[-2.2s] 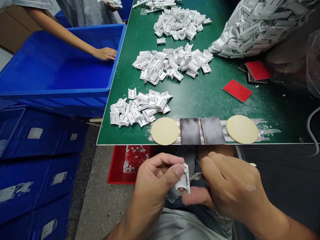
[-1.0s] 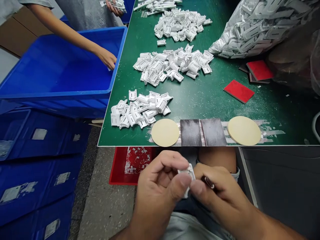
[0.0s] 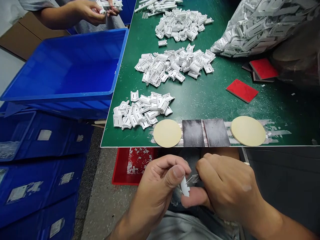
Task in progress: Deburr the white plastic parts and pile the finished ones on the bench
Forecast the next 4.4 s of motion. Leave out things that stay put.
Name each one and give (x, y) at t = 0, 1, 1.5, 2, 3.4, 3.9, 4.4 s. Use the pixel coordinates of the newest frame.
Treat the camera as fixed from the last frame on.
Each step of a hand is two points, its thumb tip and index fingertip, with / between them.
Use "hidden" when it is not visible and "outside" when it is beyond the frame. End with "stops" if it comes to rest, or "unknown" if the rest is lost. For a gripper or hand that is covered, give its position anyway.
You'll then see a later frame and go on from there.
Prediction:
small metal utility knife: (194, 179) (206, 199) (219, 192) (214, 165) (206, 167) (170, 190) (196, 199)
white slotted plastic part: (185, 185) (178, 174) (177, 125) (177, 100) stops
white slotted plastic part: hidden hidden hidden hidden (156, 173) (151, 181) (180, 177)
left hand: (186, 165)/(189, 172) (177, 150)/(179, 157) (184, 98)/(182, 99) (184, 73)/(188, 75) unknown
right hand: (184, 200)/(204, 183) (197, 209)/(209, 198) (225, 216)/(216, 195) (211, 172)/(205, 173) (164, 172)/(165, 176) (162, 179)/(158, 180) (188, 184)/(188, 193)

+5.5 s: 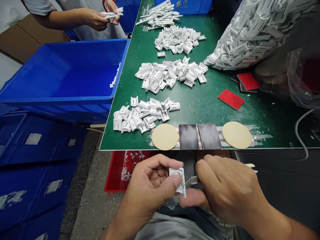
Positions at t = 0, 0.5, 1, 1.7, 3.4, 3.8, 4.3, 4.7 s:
small metal utility knife: (193, 181) (195, 186) (204, 175) (189, 181) (227, 184) (212, 167) (178, 185) (187, 179)
white slotted plastic part: hidden hidden hidden hidden hidden (180, 118) (165, 166) (167, 171)
left hand: (182, 174)/(180, 167) (184, 172)/(180, 165) (183, 175)/(185, 166) (179, 167)/(186, 178) (181, 82)/(176, 77) (182, 113)/(181, 105) (161, 162)/(163, 158) (122, 170)/(122, 162)
right hand: (181, 197)/(205, 185) (183, 194)/(206, 189) (185, 181)/(187, 197) (178, 203)/(196, 182) (224, 193)/(207, 183) (201, 170)/(188, 162) (167, 174)/(163, 174) (167, 176)/(168, 186)

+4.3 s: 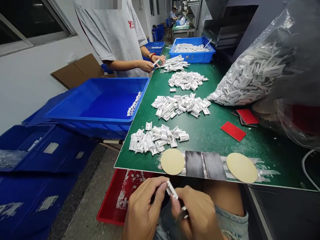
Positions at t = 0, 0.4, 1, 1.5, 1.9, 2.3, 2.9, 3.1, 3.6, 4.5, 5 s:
small metal utility knife: (183, 213) (192, 208) (199, 208) (197, 206) (197, 211) (203, 203) (195, 205) (195, 205) (198, 223) (212, 183) (205, 195)
white slotted plastic part: (172, 190) (173, 197) (184, 203) (184, 204) (183, 201) (187, 203) (185, 206) (185, 205) (188, 197) hidden hidden
white slotted plastic part: hidden hidden hidden hidden hidden hidden hidden hidden hidden (200, 171) (152, 233)
left hand: (168, 185)/(171, 182) (128, 190)/(128, 181) (189, 193)/(187, 187) (190, 193)/(186, 188) (188, 189)/(185, 185) (189, 192)/(191, 188) (185, 186)/(191, 196) (184, 184)/(191, 195) (186, 171)/(192, 180) (186, 174)/(195, 168) (126, 186)/(128, 183)
right hand: (174, 199)/(170, 198) (173, 201)/(173, 213) (191, 225)/(207, 211) (187, 222)/(210, 213) (187, 222)/(209, 218) (188, 202)/(190, 228) (187, 220)/(203, 210) (187, 219)/(203, 212) (194, 234)/(204, 228) (198, 174)/(190, 177) (158, 221)/(153, 228)

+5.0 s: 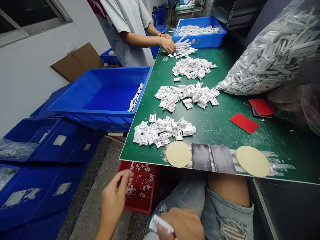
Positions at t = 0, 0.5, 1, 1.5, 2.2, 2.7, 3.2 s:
small metal utility knife: (216, 191) (208, 204) (214, 201) (214, 200) (220, 215) (218, 203) (208, 205)
white slotted plastic part: (160, 225) (184, 188) (202, 199) (200, 197) (201, 194) (197, 197) (200, 209)
left hand: (132, 178)/(134, 175) (186, 180)/(187, 177) (205, 184)/(204, 182) (203, 183)/(200, 181) (203, 179)/(199, 179) (199, 187)/(198, 181) (202, 190)/(202, 201)
right hand: (166, 214)/(161, 220) (195, 213)/(190, 196) (201, 221)/(224, 207) (204, 221)/(224, 209) (210, 230)/(219, 217) (206, 205)/(202, 210) (199, 227)/(215, 208)

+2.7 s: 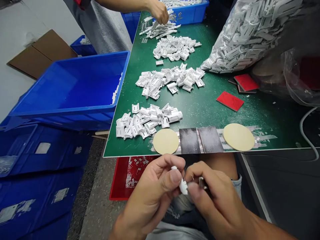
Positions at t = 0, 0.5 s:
small metal utility knife: (202, 183) (193, 187)
white slotted plastic part: (181, 181) (182, 194)
left hand: (181, 171)/(181, 165) (183, 174)/(185, 185)
right hand: (189, 187)/(188, 192) (181, 212)/(201, 188)

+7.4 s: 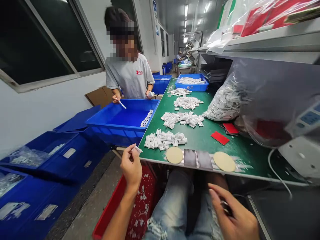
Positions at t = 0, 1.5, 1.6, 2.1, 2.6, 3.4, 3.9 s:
small metal utility knife: (226, 207) (239, 162) (228, 163) (187, 175) (187, 173) (190, 175) (182, 181)
white slotted plastic part: (137, 151) (142, 146) (148, 155) (179, 171) (179, 170) (179, 169) (174, 174)
left hand: (136, 149)/(136, 145) (142, 144)/(143, 142) (148, 151)/(149, 149) (180, 164)/(178, 164) (180, 164)/(178, 164) (178, 164)/(178, 163) (174, 161)/(177, 172)
right hand: (214, 198)/(212, 188) (230, 161)/(227, 152) (223, 167)/(219, 157) (180, 181)/(192, 181) (180, 177)/(194, 181) (180, 174)/(179, 186) (175, 185)/(185, 185)

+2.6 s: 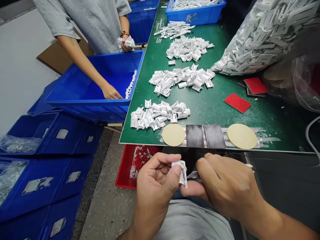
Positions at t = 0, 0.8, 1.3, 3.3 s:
small metal utility knife: (194, 175) (199, 178) (186, 185) hidden
white slotted plastic part: (181, 173) (181, 171) (174, 183) hidden
left hand: (182, 163)/(178, 159) (178, 168)/(179, 161) (172, 162)/(178, 174) (168, 98)/(170, 97)
right hand: (183, 192)/(205, 181) (183, 181)/(182, 193) (176, 205)/(190, 184) unknown

